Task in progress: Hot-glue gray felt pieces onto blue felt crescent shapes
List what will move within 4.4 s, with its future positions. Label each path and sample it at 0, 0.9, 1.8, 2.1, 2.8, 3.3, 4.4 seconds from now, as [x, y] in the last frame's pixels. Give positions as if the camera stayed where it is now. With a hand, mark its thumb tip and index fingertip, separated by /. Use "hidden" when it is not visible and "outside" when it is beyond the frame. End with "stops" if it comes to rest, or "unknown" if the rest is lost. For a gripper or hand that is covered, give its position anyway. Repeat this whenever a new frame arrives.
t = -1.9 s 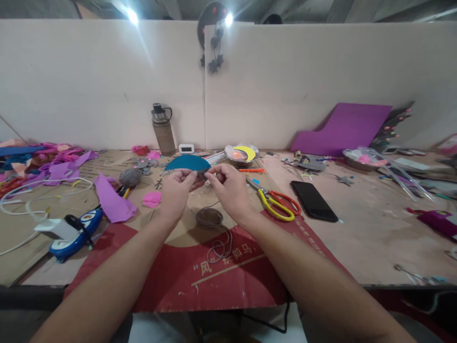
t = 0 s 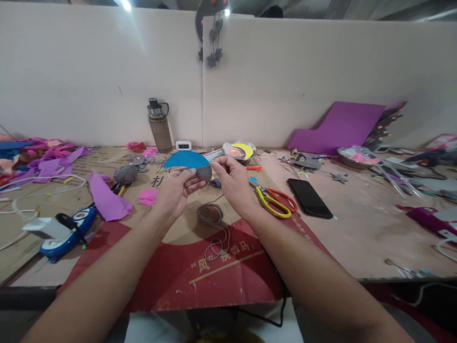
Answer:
right hand: [213, 163]/[213, 168] [206, 164]/[210, 171] [208, 165]/[208, 171] [203, 169]/[205, 171] [210, 163]/[213, 171] [211, 164]/[211, 171] [200, 181]/[201, 175]

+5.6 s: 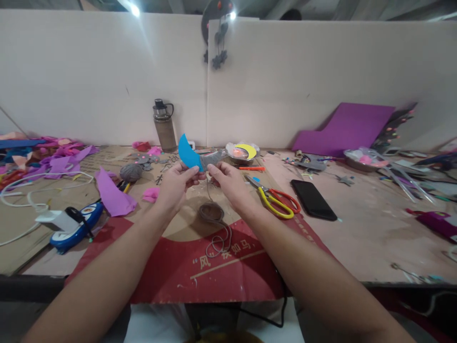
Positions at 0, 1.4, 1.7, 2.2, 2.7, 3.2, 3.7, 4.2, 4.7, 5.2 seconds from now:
blue and gray felt crescent: [195, 160] [183, 161] [186, 162] [186, 162] [189, 162] [191, 163] [193, 164] [193, 164] [190, 162] [194, 164]
left hand: [201, 167]/[198, 166] [188, 165]/[185, 167] [191, 166]/[186, 169] [192, 167]/[187, 169] [196, 168]/[193, 171] [198, 170]/[195, 171] [199, 171]/[197, 172] [199, 171]/[196, 173] [196, 168]/[192, 171] [198, 171]/[196, 172]
right hand: [209, 164]/[213, 173] [225, 179]/[226, 171] [221, 184]/[222, 169] [222, 185]/[222, 169] [224, 182]/[223, 167] [225, 181]/[225, 167] [227, 180]/[228, 165] [226, 181]/[229, 165] [224, 182]/[225, 167] [227, 181]/[228, 165]

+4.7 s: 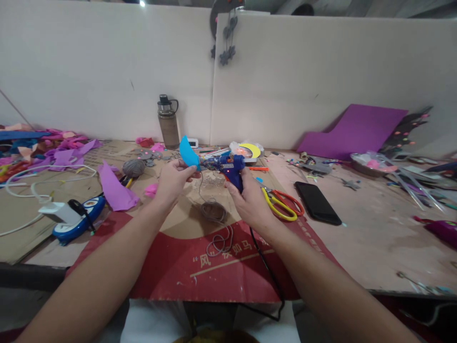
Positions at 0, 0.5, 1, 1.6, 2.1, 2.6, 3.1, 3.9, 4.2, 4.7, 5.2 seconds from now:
blue and gray felt crescent: [193, 159] [197, 161] [198, 162] [194, 158] [191, 157] [184, 156] [188, 157] [194, 163] [201, 164] [205, 167] [208, 167]
blue hot glue gun: [233, 171] [237, 168] [240, 167] [236, 170] [233, 171] [234, 181] [236, 188] hidden hidden hidden hidden
left hand: [199, 166]/[195, 168] [201, 169]/[199, 169] [203, 169]/[200, 170] [199, 166]/[196, 166] [197, 163]/[194, 164] [190, 160]/[185, 161] [194, 162]/[190, 163] [200, 172]/[198, 172] [207, 175]/[203, 174] [210, 179]/[205, 178] [212, 176]/[207, 176]

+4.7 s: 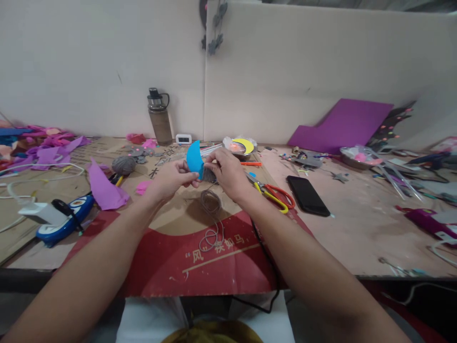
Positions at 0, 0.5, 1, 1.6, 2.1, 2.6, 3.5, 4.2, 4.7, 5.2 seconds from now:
blue and gray felt crescent: [196, 163] [199, 163] [201, 160] [202, 160] [200, 157] [190, 163] [193, 162] [145, 141] [139, 137] [193, 158]
loose coil of gray yarn: [210, 201] [210, 201] [210, 201] [210, 201] [210, 201] [210, 201] [210, 201] [217, 212] [215, 205] [213, 204]
left hand: [201, 175]/[197, 174] [203, 172]/[198, 172] [205, 173]/[199, 171] [205, 174]/[200, 170] [202, 171]/[197, 167] [203, 176]/[204, 173] [200, 166]/[200, 166] [148, 146]/[147, 145] [140, 142]/[142, 143] [200, 160]/[203, 167]
right hand: [206, 162]/[208, 165] [208, 162]/[210, 166] [209, 161]/[210, 165] [210, 160]/[212, 166] [206, 161]/[207, 168] [202, 169]/[201, 173] [207, 167]/[204, 169] [189, 175]/[189, 182] [198, 171]/[195, 183] [211, 155]/[209, 162]

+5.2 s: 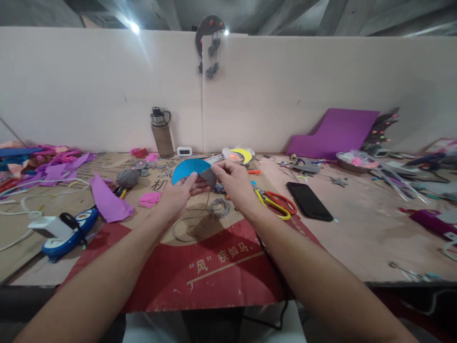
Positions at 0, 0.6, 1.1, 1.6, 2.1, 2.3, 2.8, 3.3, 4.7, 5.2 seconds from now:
blue and gray felt crescent: [195, 169] [191, 170] [190, 169] [189, 169] [201, 172] [200, 184] [194, 173] [188, 170] [193, 170] [201, 178]
left hand: [201, 170]/[205, 176] [194, 172]/[197, 177] [195, 172]/[195, 174] [192, 172]/[193, 177] [192, 172]/[198, 174] [199, 182]/[200, 184] [197, 175]/[198, 179] [191, 172]/[190, 174] [195, 173]/[195, 181] [207, 179]/[207, 183]
right hand: [212, 165]/[210, 172] [212, 169]/[214, 169] [195, 187]/[199, 181] [204, 181]/[206, 175] [212, 177]/[214, 184] [210, 185]/[208, 190] [210, 176]/[215, 168] [204, 186]/[198, 188] [201, 181]/[197, 184] [211, 174]/[208, 177]

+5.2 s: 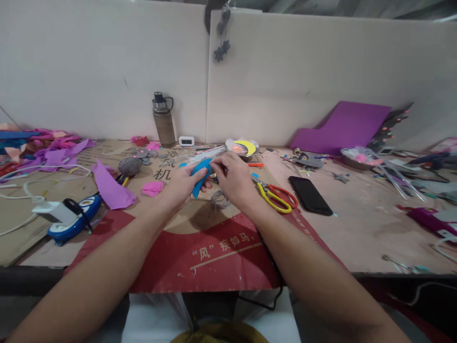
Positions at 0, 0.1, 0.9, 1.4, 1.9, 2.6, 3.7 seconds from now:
blue and gray felt crescent: [204, 168] [205, 168] [196, 157] [199, 177] [199, 193] [200, 190] [192, 158]
left hand: [211, 170]/[211, 173] [212, 170]/[211, 173] [203, 164]/[199, 167] [196, 170]/[198, 169] [202, 183]/[201, 183] [203, 183]/[197, 182] [195, 164]/[188, 162]
right hand: [215, 164]/[212, 168] [216, 164]/[215, 165] [210, 170]/[208, 170] [206, 170]/[201, 178] [204, 169]/[204, 177] [201, 173]/[202, 180] [201, 181]/[197, 186]

